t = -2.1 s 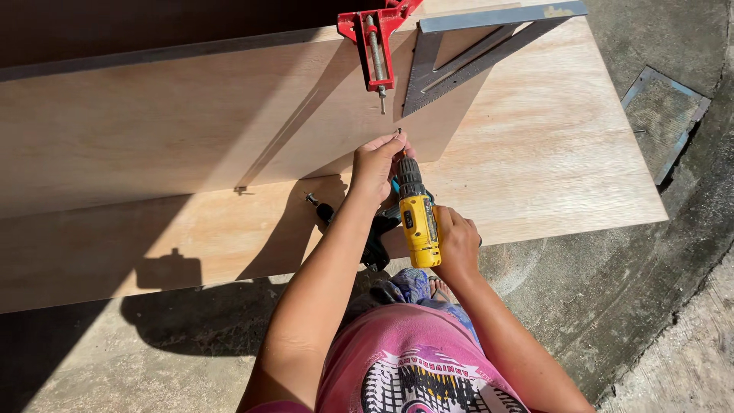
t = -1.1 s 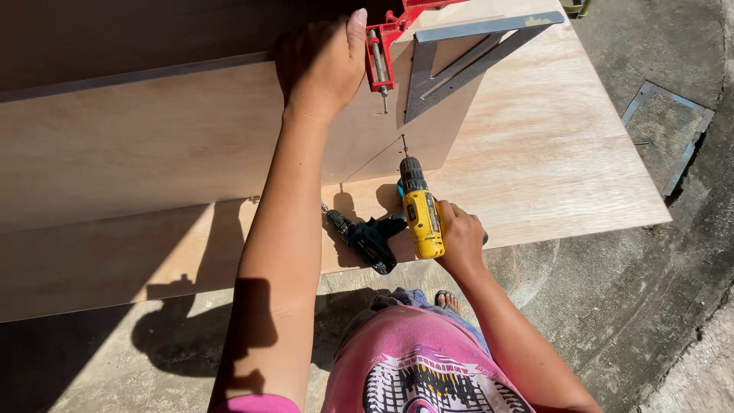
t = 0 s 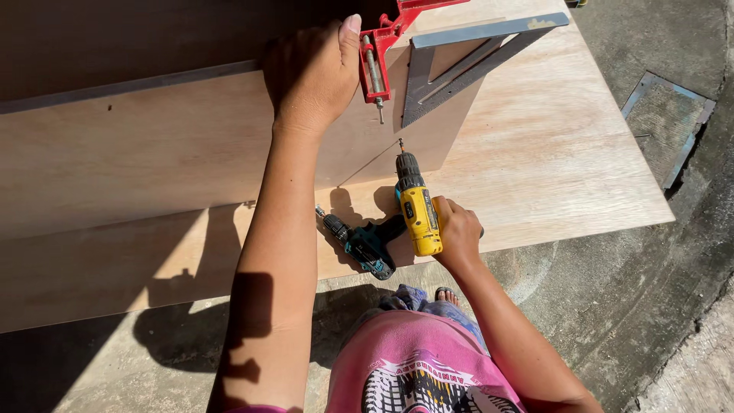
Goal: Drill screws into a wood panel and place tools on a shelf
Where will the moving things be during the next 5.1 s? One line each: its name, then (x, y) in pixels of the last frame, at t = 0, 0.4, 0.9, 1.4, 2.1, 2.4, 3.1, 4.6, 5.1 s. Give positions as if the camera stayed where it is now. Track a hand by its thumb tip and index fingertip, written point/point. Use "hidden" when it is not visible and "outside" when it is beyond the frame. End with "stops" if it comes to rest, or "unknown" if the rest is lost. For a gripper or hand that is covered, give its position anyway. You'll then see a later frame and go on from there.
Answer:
yellow cordless drill: (420, 216) (420, 213) (432, 221) (493, 217) (561, 235) (636, 228) outside outside outside
teal cordless drill: (368, 244) (368, 244) (368, 244) (389, 226) (409, 250) (490, 292) outside outside outside
left hand: (353, 19)/(343, 51) (352, 18)/(343, 52) (339, 31)/(331, 54) (383, 237)/(359, 212) (389, 237)/(366, 243) (458, 276)/(438, 277) (704, 109)/(686, 114) outside outside/(467, 2)
right hand: (426, 221)/(436, 214) (427, 219)/(436, 209) (451, 217)/(446, 200) (507, 216)/(501, 208) (563, 251)/(558, 227) (630, 242)/(623, 218) outside outside outside

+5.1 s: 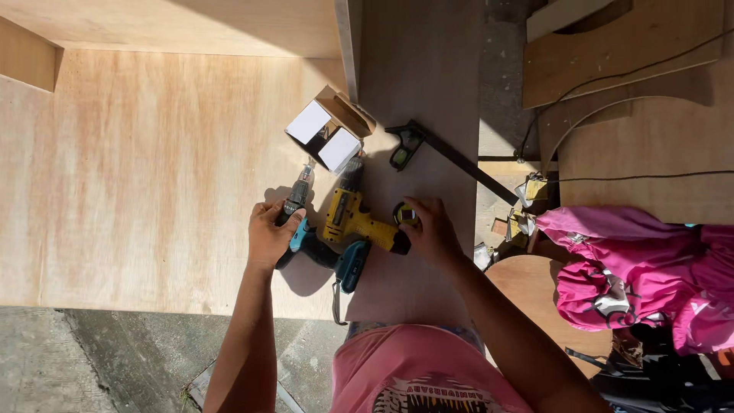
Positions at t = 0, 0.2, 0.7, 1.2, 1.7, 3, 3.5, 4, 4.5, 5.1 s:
black combination square: (436, 147) (436, 147) (436, 153) (667, 175) outside hidden hidden hidden hidden hidden
yellow tape measure: (406, 215) (370, 185) stops
left hand: (304, 214)/(287, 203) (302, 213)/(283, 205) (440, 201)/(435, 191) (641, 184)/(639, 176) outside outside outside outside outside (352, 216)/(345, 218)
right hand: (402, 225)/(404, 200) (383, 197)/(379, 176) (457, 171)/(452, 145) (678, 189)/(679, 195) outside unknown

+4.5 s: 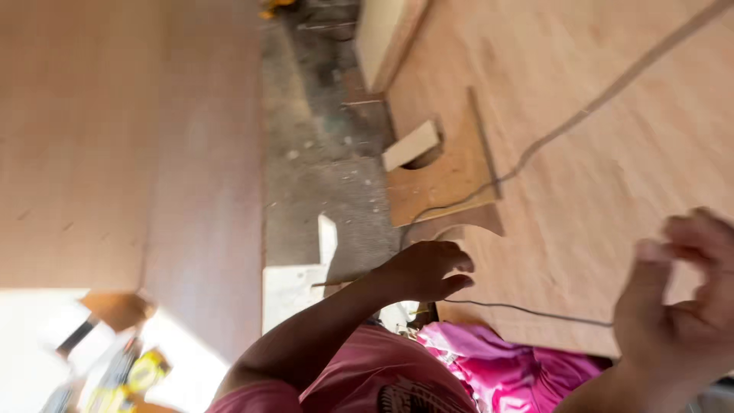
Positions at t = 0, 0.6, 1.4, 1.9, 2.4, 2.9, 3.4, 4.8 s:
yellow cordless drill: (109, 394) outside outside outside outside stops
left hand: (465, 282)/(466, 273) outside (169, 387)/(111, 377) (170, 380)/(115, 364) outside outside outside outside
right hand: (529, 228)/(552, 211) (174, 384)/(164, 379) (194, 356)/(184, 338) (187, 370)/(181, 356) outside outside outside outside

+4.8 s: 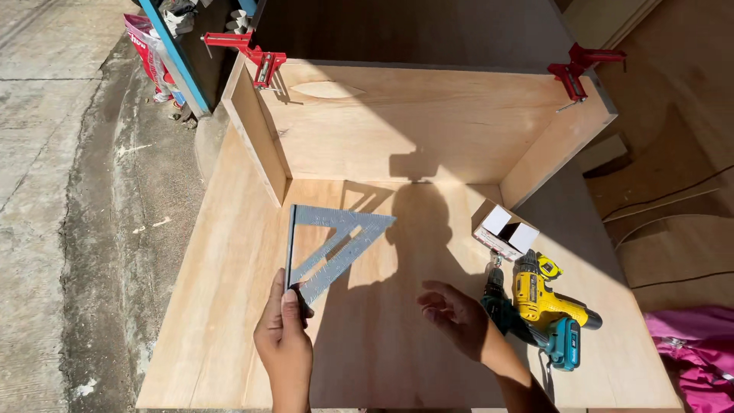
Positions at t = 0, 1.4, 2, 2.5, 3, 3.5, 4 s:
gray triangular speed square: (327, 243) outside outside outside hidden hidden hidden
left hand: (290, 294)/(284, 272) outside outside outside outside outside outside
right hand: (429, 313)/(424, 287) outside outside outside outside outside (650, 384)/(626, 375)

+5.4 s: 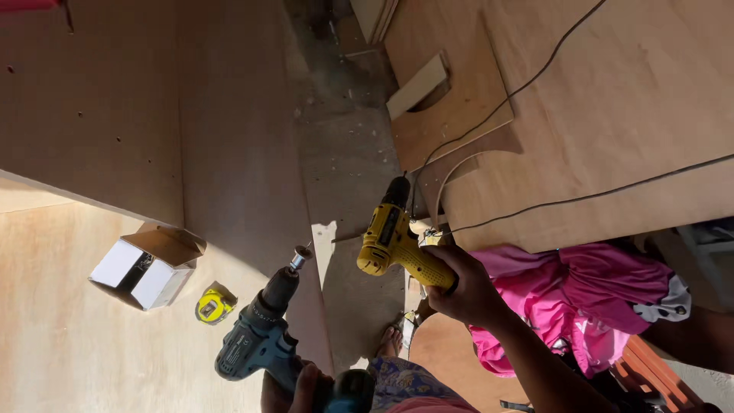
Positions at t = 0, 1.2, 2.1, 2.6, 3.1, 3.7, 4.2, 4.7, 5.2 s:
yellow cordless drill: (390, 237) outside outside stops
teal cordless drill: (266, 342) outside outside outside stops
yellow tape measure: (213, 305) (213, 305) (213, 305) (213, 305) (213, 305) (218, 312) (236, 311) (262, 270) (278, 226)
white cardboard screw box: (143, 270) (143, 270) (143, 270) (143, 270) (143, 270) (143, 270) (163, 290) (250, 229) (272, 176)
left hand: (312, 366)/(305, 364) outside outside outside (399, 157)/(392, 165) (239, 307)/(210, 325) (247, 306)/(213, 315) (269, 261)/(230, 248) (286, 225)/(271, 211)
right hand: (435, 290)/(423, 250) outside outside outside (440, 129)/(426, 127) (254, 246)/(237, 247) (201, 297)/(135, 287) (276, 245)/(248, 223) (296, 192)/(274, 139)

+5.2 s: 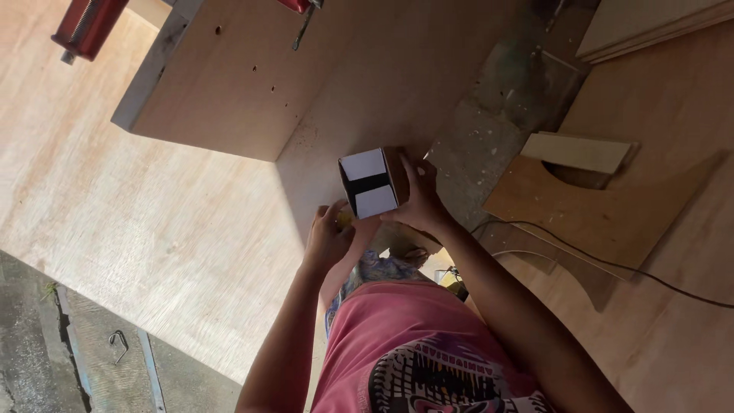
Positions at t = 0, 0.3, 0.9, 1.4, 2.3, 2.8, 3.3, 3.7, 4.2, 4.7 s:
yellow tape measure: (343, 216) (340, 210) (326, 205) (509, 154) outside hidden hidden hidden hidden hidden
white cardboard screw box: (372, 182) (376, 180) (367, 176) (376, 180) outside hidden hidden hidden hidden hidden
left hand: (349, 228)/(347, 203) (357, 205)/(341, 184) (348, 190)/(348, 188) (359, 181)/(352, 180) outside unknown
right hand: (378, 220)/(401, 154) (427, 200)/(425, 160) (352, 218)/(347, 190) (370, 215)/(380, 167) outside unknown

